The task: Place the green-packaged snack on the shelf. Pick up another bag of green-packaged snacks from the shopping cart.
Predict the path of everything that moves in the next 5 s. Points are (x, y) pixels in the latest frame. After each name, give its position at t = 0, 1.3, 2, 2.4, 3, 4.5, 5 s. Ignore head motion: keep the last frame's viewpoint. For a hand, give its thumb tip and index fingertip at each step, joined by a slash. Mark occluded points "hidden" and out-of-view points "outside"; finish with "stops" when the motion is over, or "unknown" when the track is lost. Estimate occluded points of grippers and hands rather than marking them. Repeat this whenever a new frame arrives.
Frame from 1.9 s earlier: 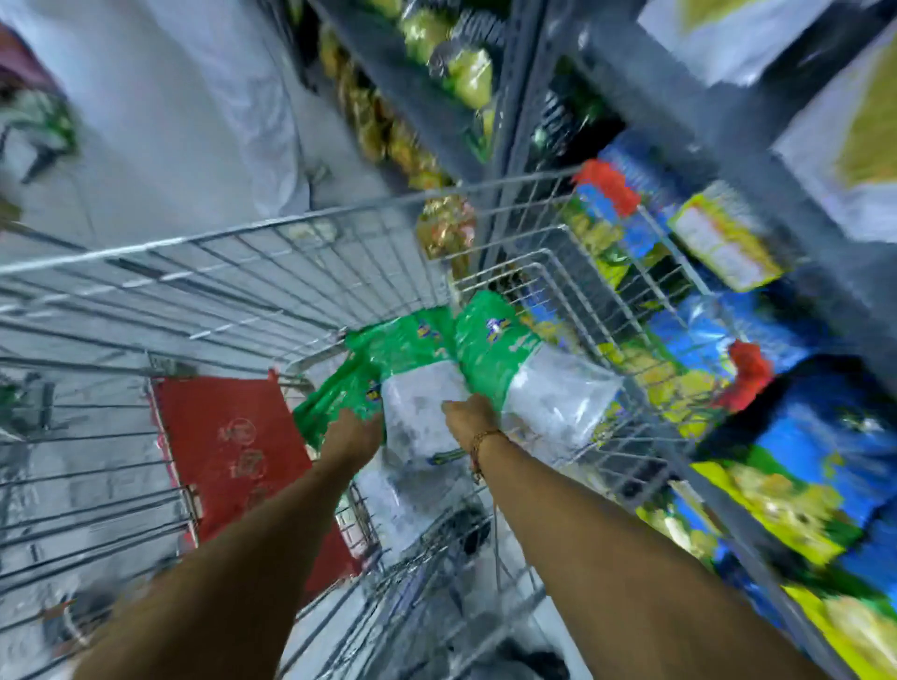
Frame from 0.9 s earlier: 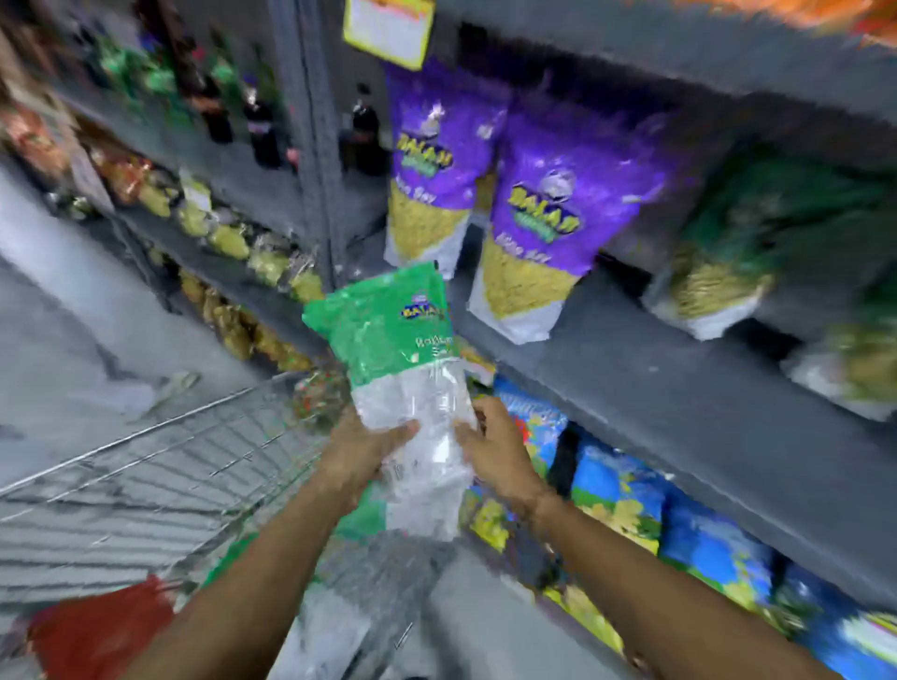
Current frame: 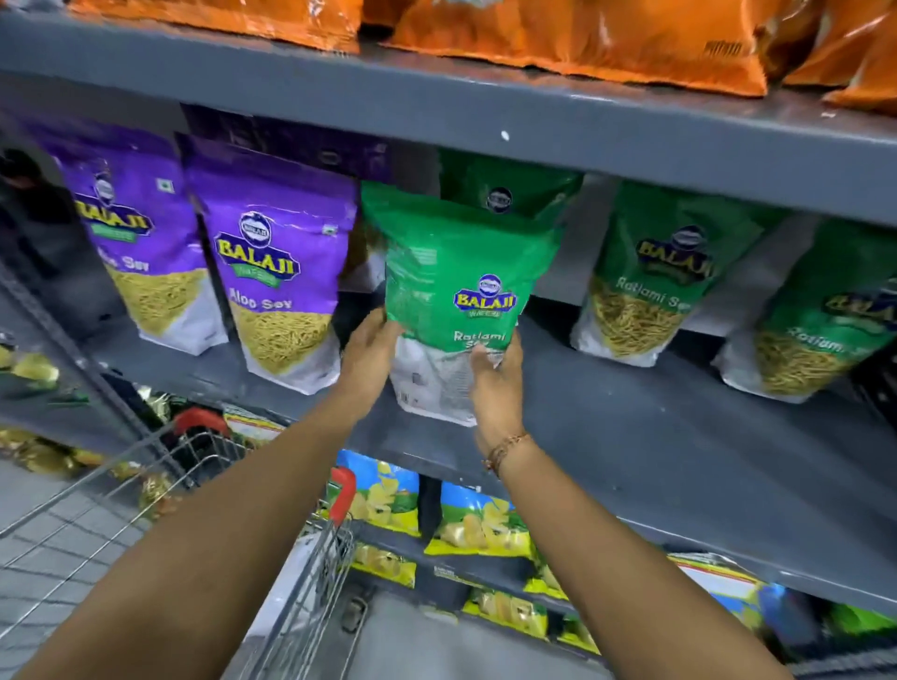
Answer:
green Balaji Ratlami Sev bag: hidden hidden (187, 593) (222, 590) (157, 406) (678, 364) (655, 365)
left hand: (403, 326)/(412, 323) (450, 316)/(408, 311) (148, 617)/(176, 621) (217, 615)/(236, 612) (125, 458)/(113, 447) (665, 378)/(631, 369) (195, 490)/(219, 503)
right hand: (470, 349)/(488, 315) (515, 326)/(489, 323) (176, 542)/(189, 553) (239, 560)/(251, 552) (229, 442)/(235, 444) (733, 382)/(687, 371) (342, 455)/(326, 474)

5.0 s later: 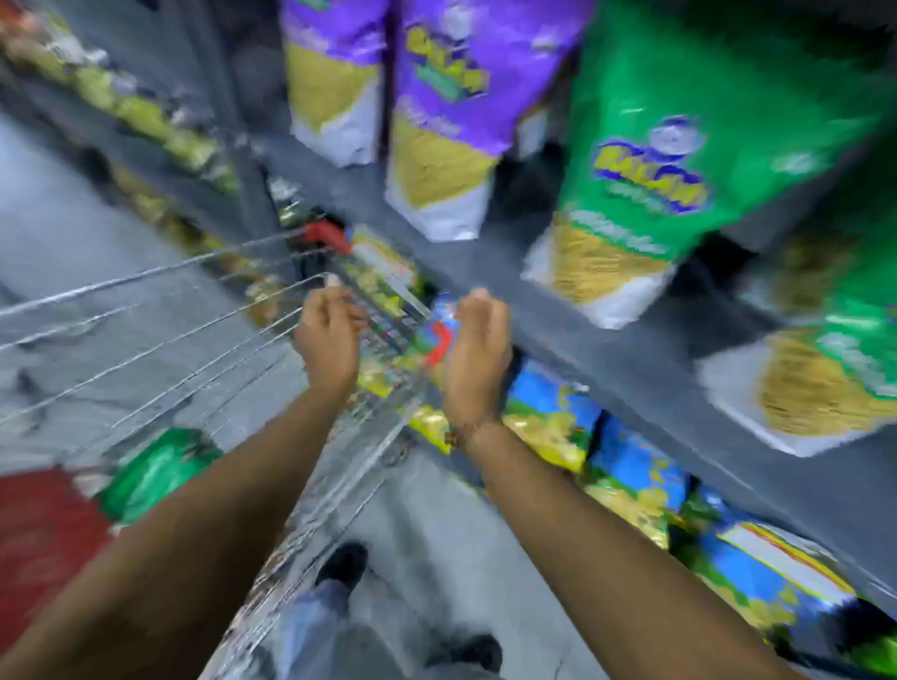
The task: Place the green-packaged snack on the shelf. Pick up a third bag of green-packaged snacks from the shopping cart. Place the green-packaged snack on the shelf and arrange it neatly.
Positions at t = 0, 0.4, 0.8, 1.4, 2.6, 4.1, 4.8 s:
green Balaji Ratlami Sev bag: (656, 175) (656, 175) (656, 175) (656, 175) (656, 175) (649, 201) (613, 195)
green Balaji Ratlami Sev bag: (834, 344) (834, 344) (834, 344) (834, 344) (834, 344) (834, 344) (896, 341)
green Balaji Ratlami Sev bag: (161, 480) (171, 496) (198, 479) (413, 287) outside outside outside
right hand: (477, 300)/(460, 310) (190, 451)/(210, 452) (236, 463)/(239, 458) (487, 360)/(504, 321) outside (732, 224)/(706, 209) outside

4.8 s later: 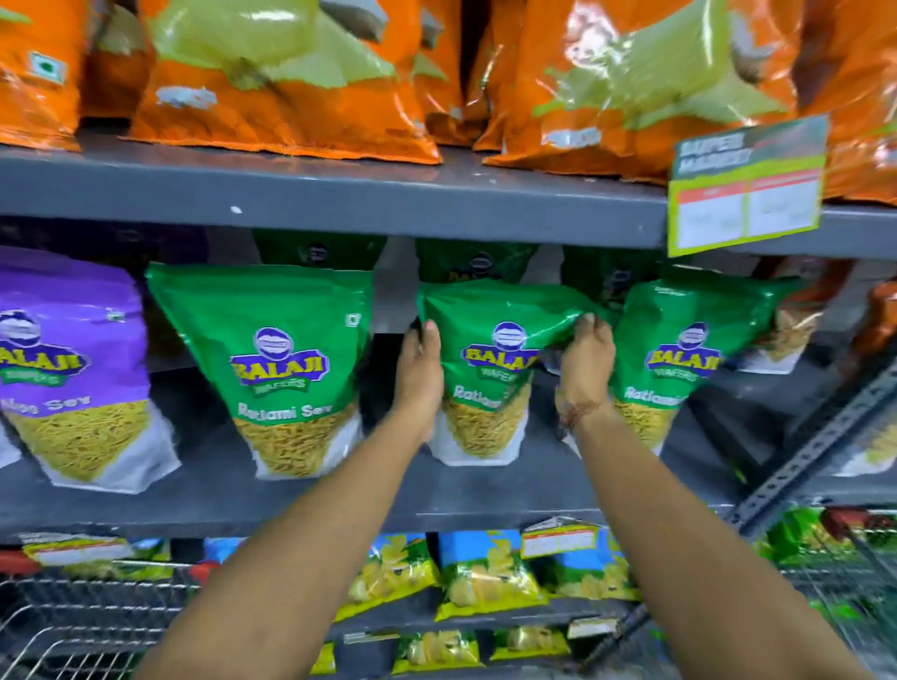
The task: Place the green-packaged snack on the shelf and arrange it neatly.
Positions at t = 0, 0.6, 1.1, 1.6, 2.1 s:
green Balaji Ratlami Sev bag: (673, 362) (673, 362) (645, 363) stops
left hand: (431, 327)/(442, 325) (481, 389)/(464, 377) (617, 377)/(598, 368) (679, 374)/(634, 360) (676, 399)/(620, 372)
right hand: (579, 313)/(561, 309) (543, 373)/(524, 369) (744, 365)/(725, 363) (720, 363)/(676, 362) (723, 396)/(696, 402)

